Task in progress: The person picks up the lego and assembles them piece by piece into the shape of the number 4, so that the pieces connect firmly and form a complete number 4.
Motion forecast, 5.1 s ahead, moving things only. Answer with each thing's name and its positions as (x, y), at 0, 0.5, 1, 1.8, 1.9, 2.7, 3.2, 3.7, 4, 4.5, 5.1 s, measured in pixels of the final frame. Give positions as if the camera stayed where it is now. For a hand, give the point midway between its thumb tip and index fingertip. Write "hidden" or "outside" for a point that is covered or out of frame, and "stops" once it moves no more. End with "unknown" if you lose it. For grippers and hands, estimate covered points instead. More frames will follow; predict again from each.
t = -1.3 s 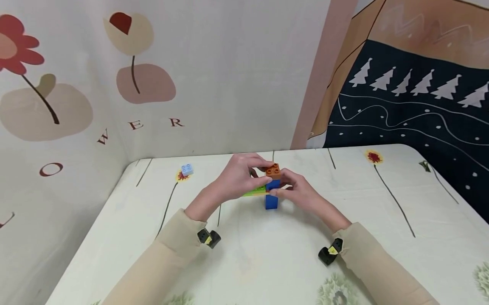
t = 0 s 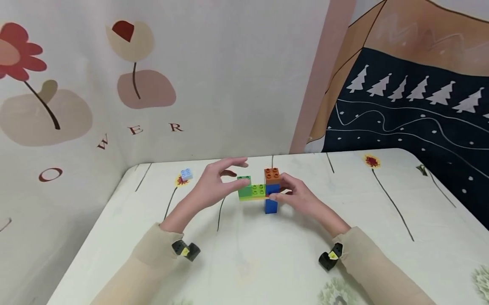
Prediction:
light blue lego brick: (186, 174) (186, 174) (186, 174) (187, 173) (187, 174) (193, 176) (209, 174) (227, 175) (235, 177) (240, 176) (242, 176)
left hand: (241, 171) (197, 166) (175, 173) (179, 174) (178, 175) (185, 176) (202, 175) (219, 177) (228, 179) (232, 178) (236, 178)

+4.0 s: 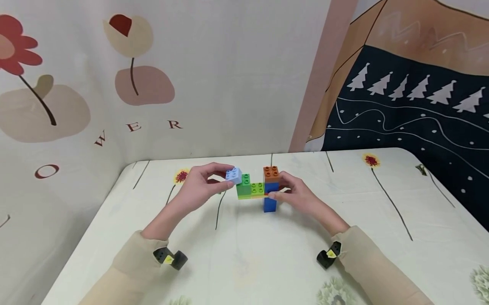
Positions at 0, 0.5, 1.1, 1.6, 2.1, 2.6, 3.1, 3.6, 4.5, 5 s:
left hand: (226, 177) (231, 176) (235, 176) (236, 177) (236, 176) (237, 176) (238, 176) (237, 176) (231, 185) (234, 184)

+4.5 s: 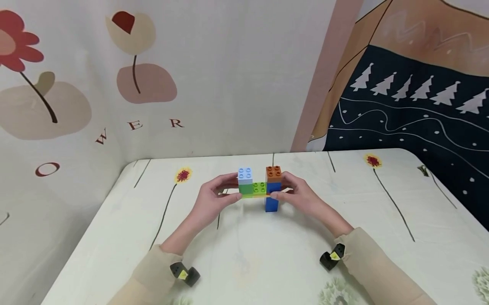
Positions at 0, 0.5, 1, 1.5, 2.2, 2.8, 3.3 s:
orange-brown lego brick: (274, 174) (275, 173) (272, 164) (269, 154) (266, 153) (266, 156) (266, 161)
light blue lego brick: (245, 175) (246, 175) (246, 165) (244, 155) (244, 155) (245, 159) (246, 162)
multicolored lego assembly: (264, 191) (264, 192) (263, 187) (262, 177) (260, 174) (260, 176) (261, 179)
left hand: (234, 185) (236, 184) (234, 176) (235, 168) (234, 169) (235, 173) (236, 176)
right hand: (265, 188) (266, 187) (267, 179) (266, 169) (263, 168) stops

